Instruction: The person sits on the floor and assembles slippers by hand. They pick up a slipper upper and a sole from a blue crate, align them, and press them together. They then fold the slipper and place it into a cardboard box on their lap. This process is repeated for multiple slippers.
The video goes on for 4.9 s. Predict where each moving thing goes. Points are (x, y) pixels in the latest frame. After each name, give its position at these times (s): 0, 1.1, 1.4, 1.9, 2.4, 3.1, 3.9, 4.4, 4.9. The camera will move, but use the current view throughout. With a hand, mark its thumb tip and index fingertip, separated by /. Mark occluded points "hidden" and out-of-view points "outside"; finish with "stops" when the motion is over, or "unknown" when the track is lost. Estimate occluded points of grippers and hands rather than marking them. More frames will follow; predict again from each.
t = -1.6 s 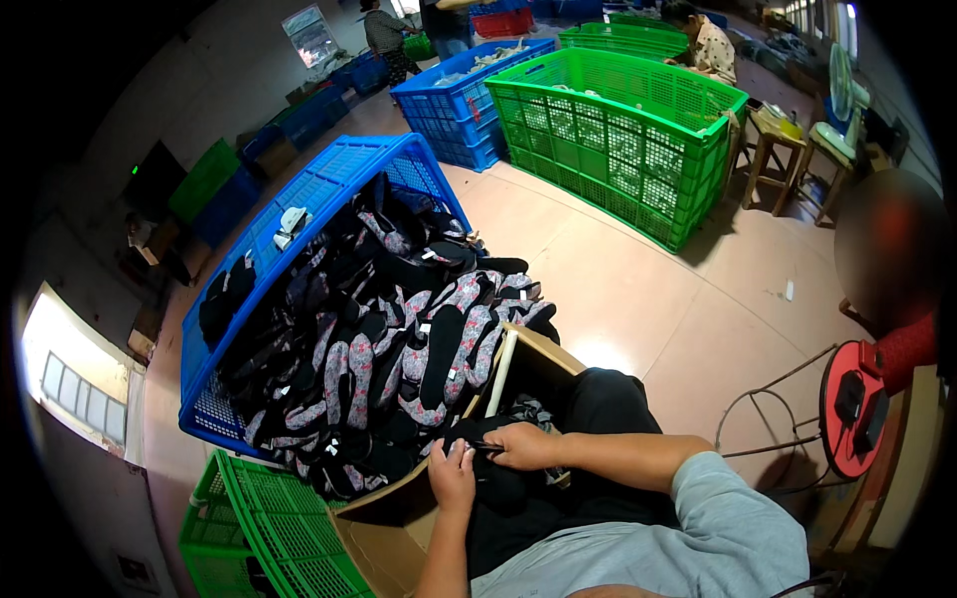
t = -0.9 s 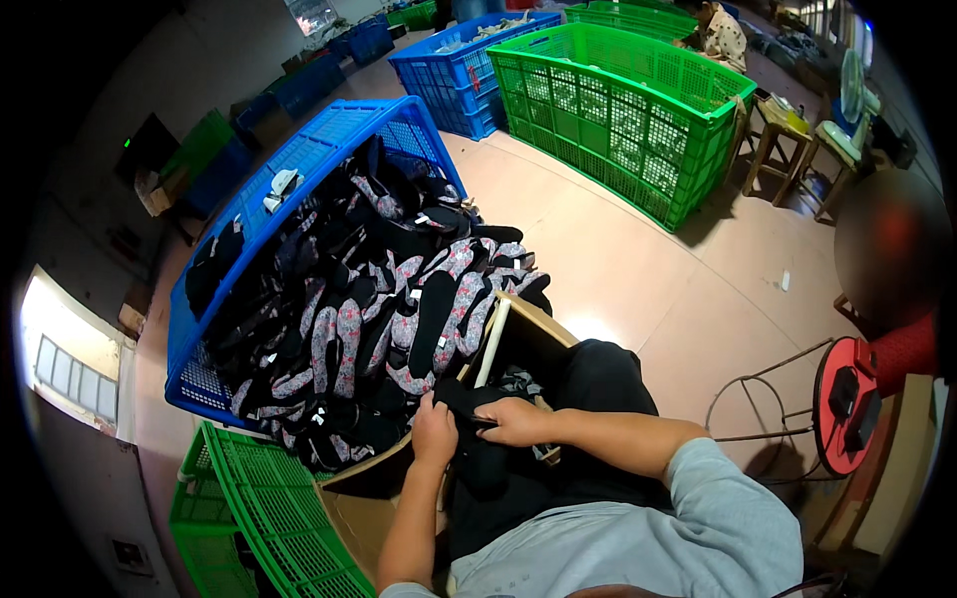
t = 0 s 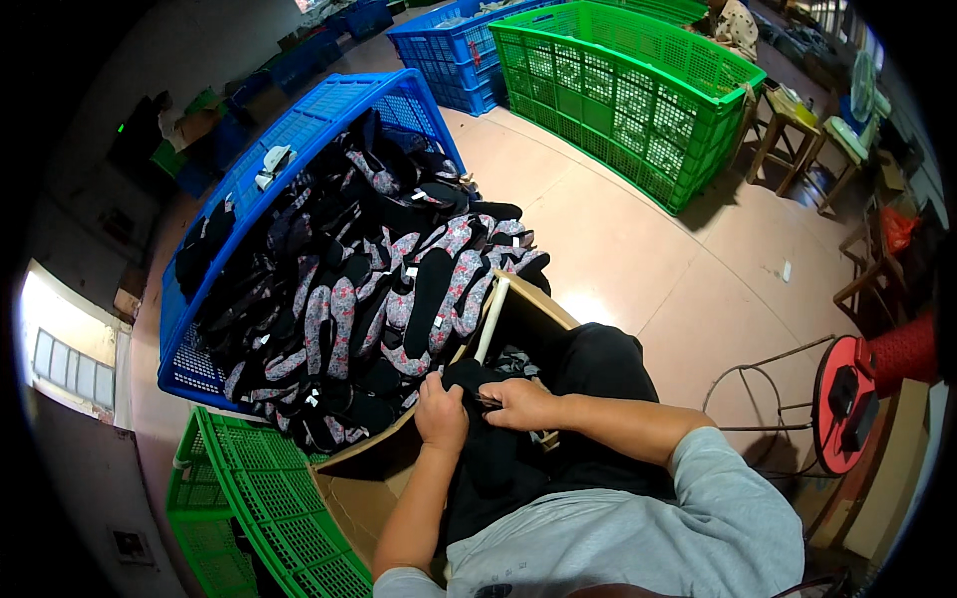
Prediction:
black inside-out slipper with floral lining: (478, 416) (478, 412) (471, 413) (460, 419) (460, 420) (458, 405) (449, 446) (413, 421) (431, 409)
small black thread snips: (487, 401) (490, 403) (497, 399) (498, 399) (495, 406) (497, 385) (495, 402) (497, 368) (520, 349)
left hand: (456, 398)/(455, 393) (450, 402)/(445, 397) (456, 439)/(455, 431) (530, 475)/(513, 468) (539, 465)/(520, 469) (500, 443)/(497, 432) (388, 435)/(389, 394) (354, 433)/(339, 406) (380, 433)/(353, 403)
right hand: (488, 419)/(492, 406) (488, 422)/(493, 411) (493, 416)/(496, 406) (490, 417)/(499, 406) (493, 422)/(499, 409) (496, 399)/(500, 392) (483, 425)/(490, 420) (491, 370)/(491, 396) (508, 350)/(505, 371)

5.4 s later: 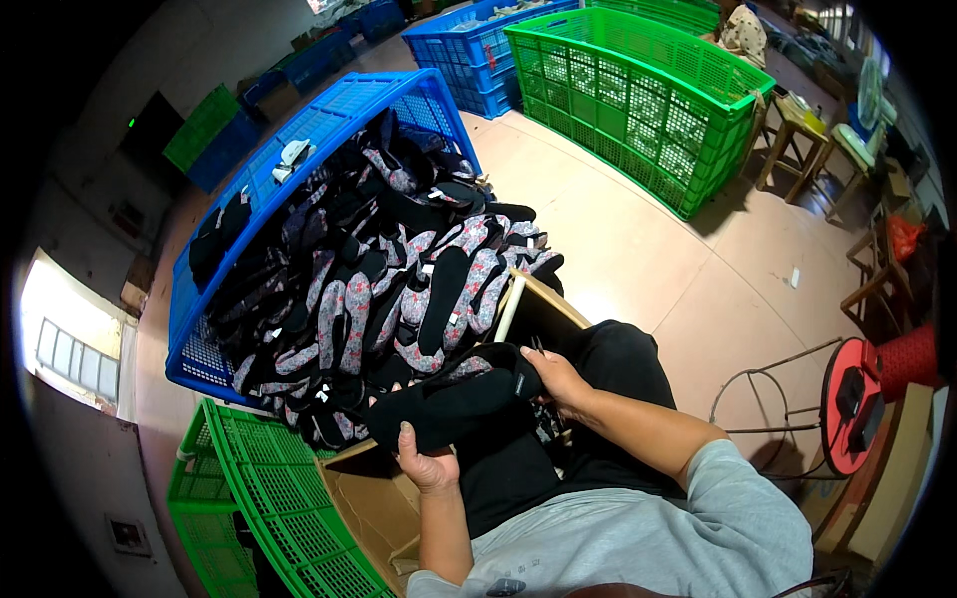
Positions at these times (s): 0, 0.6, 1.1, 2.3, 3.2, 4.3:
left hand: (406, 426)/(378, 394) (413, 425)/(378, 396) (416, 427)/(379, 397) (416, 429)/(380, 397) (432, 427)/(390, 395) (524, 423)/(505, 433)
right hand: (526, 348)/(522, 369) (529, 347)/(524, 367) (527, 348)/(523, 367) (529, 348)/(523, 368) (532, 348)/(525, 364) (503, 376)/(500, 396)

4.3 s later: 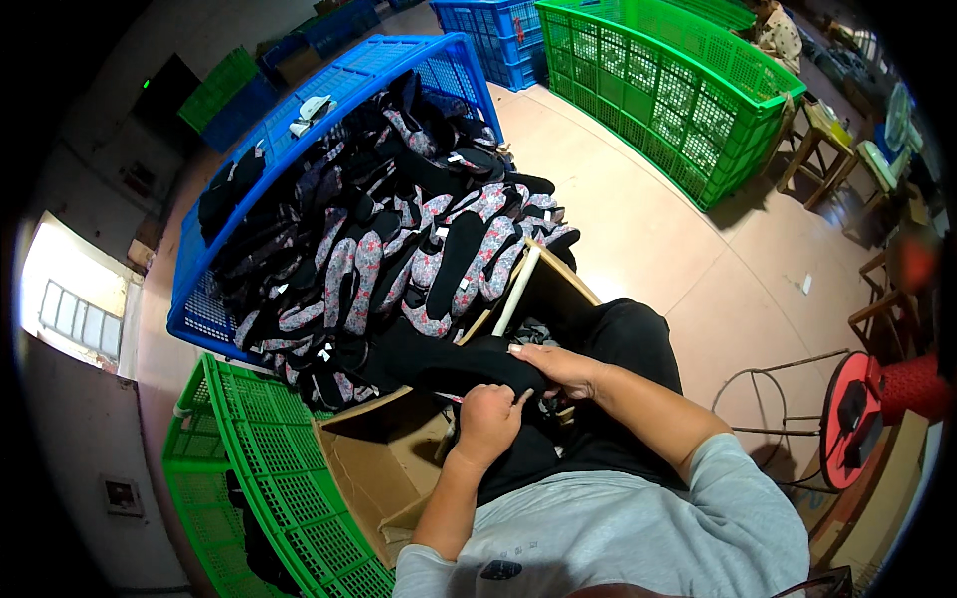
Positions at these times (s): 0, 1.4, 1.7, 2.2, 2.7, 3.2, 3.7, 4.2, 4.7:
black inside-out slipper with floral lining: (456, 368) (458, 417) (220, 470) hidden hidden hidden hidden hidden hidden
floral slipper with black sole: (486, 251) (486, 251) (486, 251) (486, 251) (486, 251) (478, 255) (454, 277) (497, 438) (509, 432)
small black thread snips: hidden hidden (537, 336) (535, 335) (532, 342) (528, 340) (556, 317) (527, 351) (533, 349)
left hand: (530, 395)/(510, 404) (390, 431)/(389, 438) (246, 519)/(253, 505) (375, 391)/(367, 380) (490, 294)/(476, 296) (470, 288)/(469, 291) (394, 281)/(398, 280) (491, 353)/(494, 361) (484, 340)/(488, 337)
right hand: (513, 345)/(507, 366) (522, 367)/(522, 374) (527, 345)/(524, 352) (522, 349)/(522, 352) (515, 354)/(513, 356) (511, 351)/(509, 354) (537, 328)/(535, 328) (506, 371)/(502, 361) (518, 370)/(510, 351)

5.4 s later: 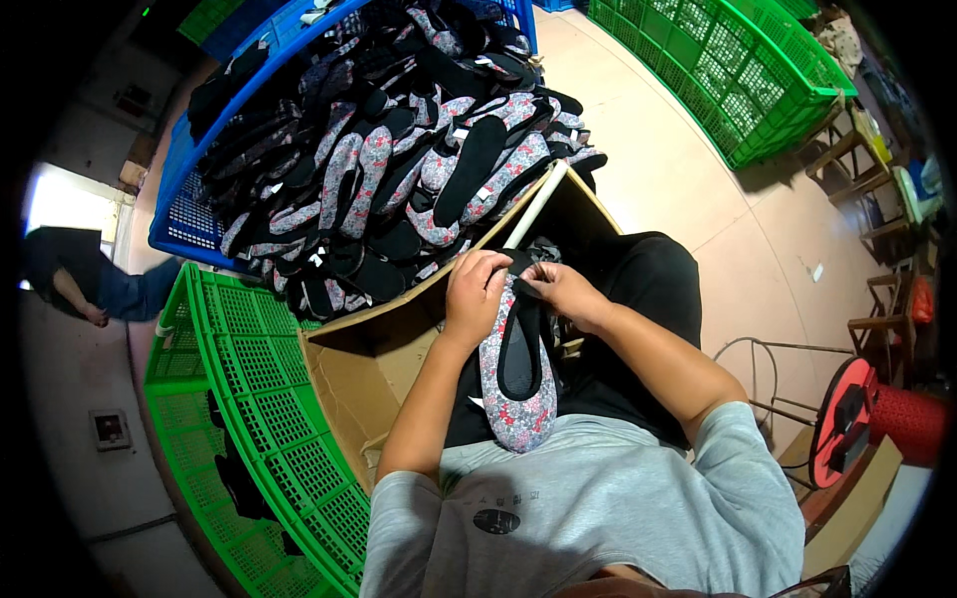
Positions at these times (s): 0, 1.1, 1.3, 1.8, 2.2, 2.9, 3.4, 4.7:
small black thread snips: (538, 275) (563, 245) (547, 254) (542, 256) (538, 258) hidden hidden (526, 263)
left hand: (502, 269)/(504, 261) (518, 281)/(514, 279) (509, 269)/(508, 276) (514, 264)/(517, 262) (519, 260)/(520, 259) (523, 254)/(522, 258) (522, 257)/(518, 260) (490, 228)/(493, 225)
right hand: (525, 285)/(524, 286) (552, 253)/(540, 254) (551, 259)/(551, 260) (541, 273)/(552, 276) (541, 278)/(547, 279) (531, 272)/(541, 278) (530, 268)/(539, 278) (514, 274)/(521, 283)

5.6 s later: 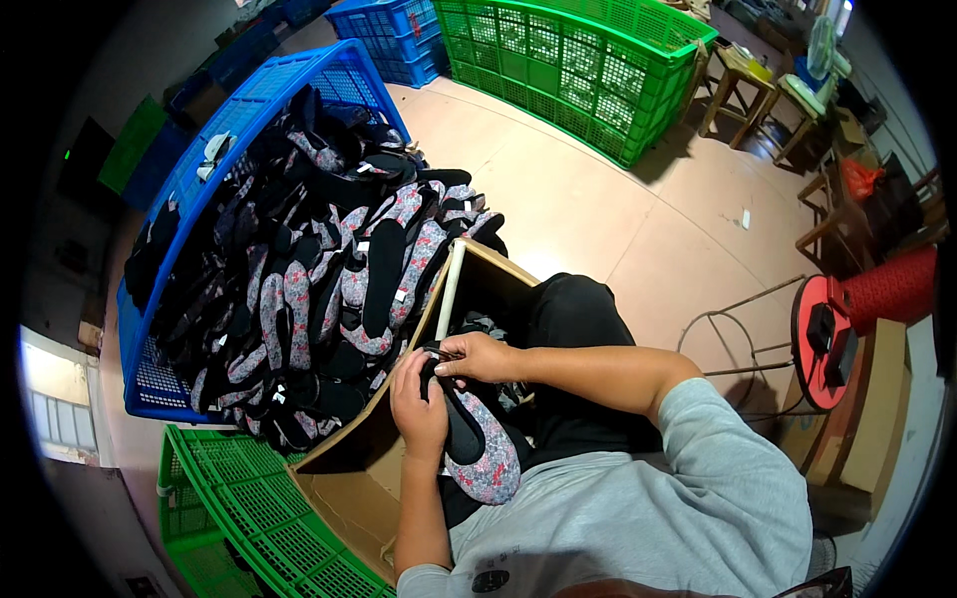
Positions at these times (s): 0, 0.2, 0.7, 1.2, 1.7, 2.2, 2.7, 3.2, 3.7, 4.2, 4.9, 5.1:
left hand: (432, 382)/(425, 358) (434, 381)/(429, 356) (437, 380)/(431, 366) (436, 378)/(429, 370) (435, 381)/(427, 370) (432, 374)/(422, 366) (433, 374)/(423, 369) (433, 373)/(423, 368) (437, 372)/(425, 365) (429, 377)/(415, 369) (436, 381)/(411, 369) (438, 396)/(409, 380)
right hand: (438, 371)/(442, 371) (440, 371)/(445, 370) (438, 355)/(447, 356) (441, 361)/(448, 358) (442, 362)/(447, 361) (450, 350)/(457, 350) (451, 368)/(457, 362) (452, 367)/(458, 362) (453, 346)/(461, 348) (442, 354)/(446, 347) (448, 350)/(447, 346) (448, 360)/(443, 349)

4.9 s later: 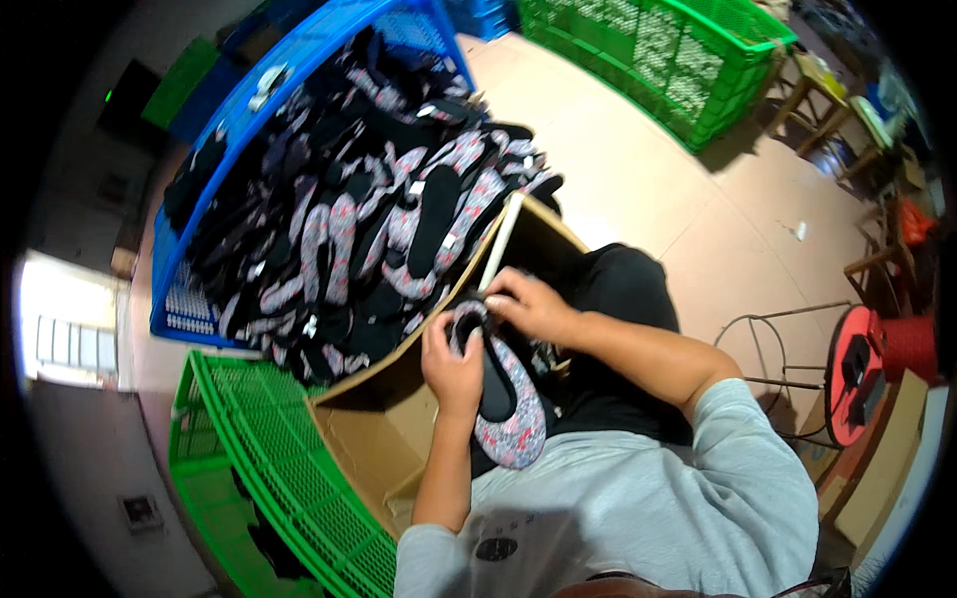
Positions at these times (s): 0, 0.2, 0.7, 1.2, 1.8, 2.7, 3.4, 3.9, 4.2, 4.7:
floral slipper with black sole: (499, 389) (496, 387) (500, 383) (504, 389) (497, 412) (475, 397) (486, 372) (483, 371) (485, 371) (492, 373)
small black thread snips: hidden hidden (487, 302) (481, 301) (491, 347) (490, 323) (493, 324) (497, 349) (502, 351) (497, 324)
left hand: (474, 334)/(451, 318) (473, 349)/(446, 329) (467, 342)/(449, 310) (464, 339)/(459, 311) (469, 385)/(473, 376) (457, 383)/(436, 351) (462, 356)/(439, 330) (461, 361)/(439, 332) (459, 357)/(443, 347) (463, 349)/(456, 348)
right hand: (491, 303)/(491, 299) (491, 314)/(487, 302) (495, 325)/(487, 294) (499, 318)/(490, 300) (501, 365)/(483, 364) (475, 350)/(476, 347) (486, 349)/(491, 345) (497, 365)/(500, 353) (503, 360)/(505, 347) (483, 343)/(481, 327)

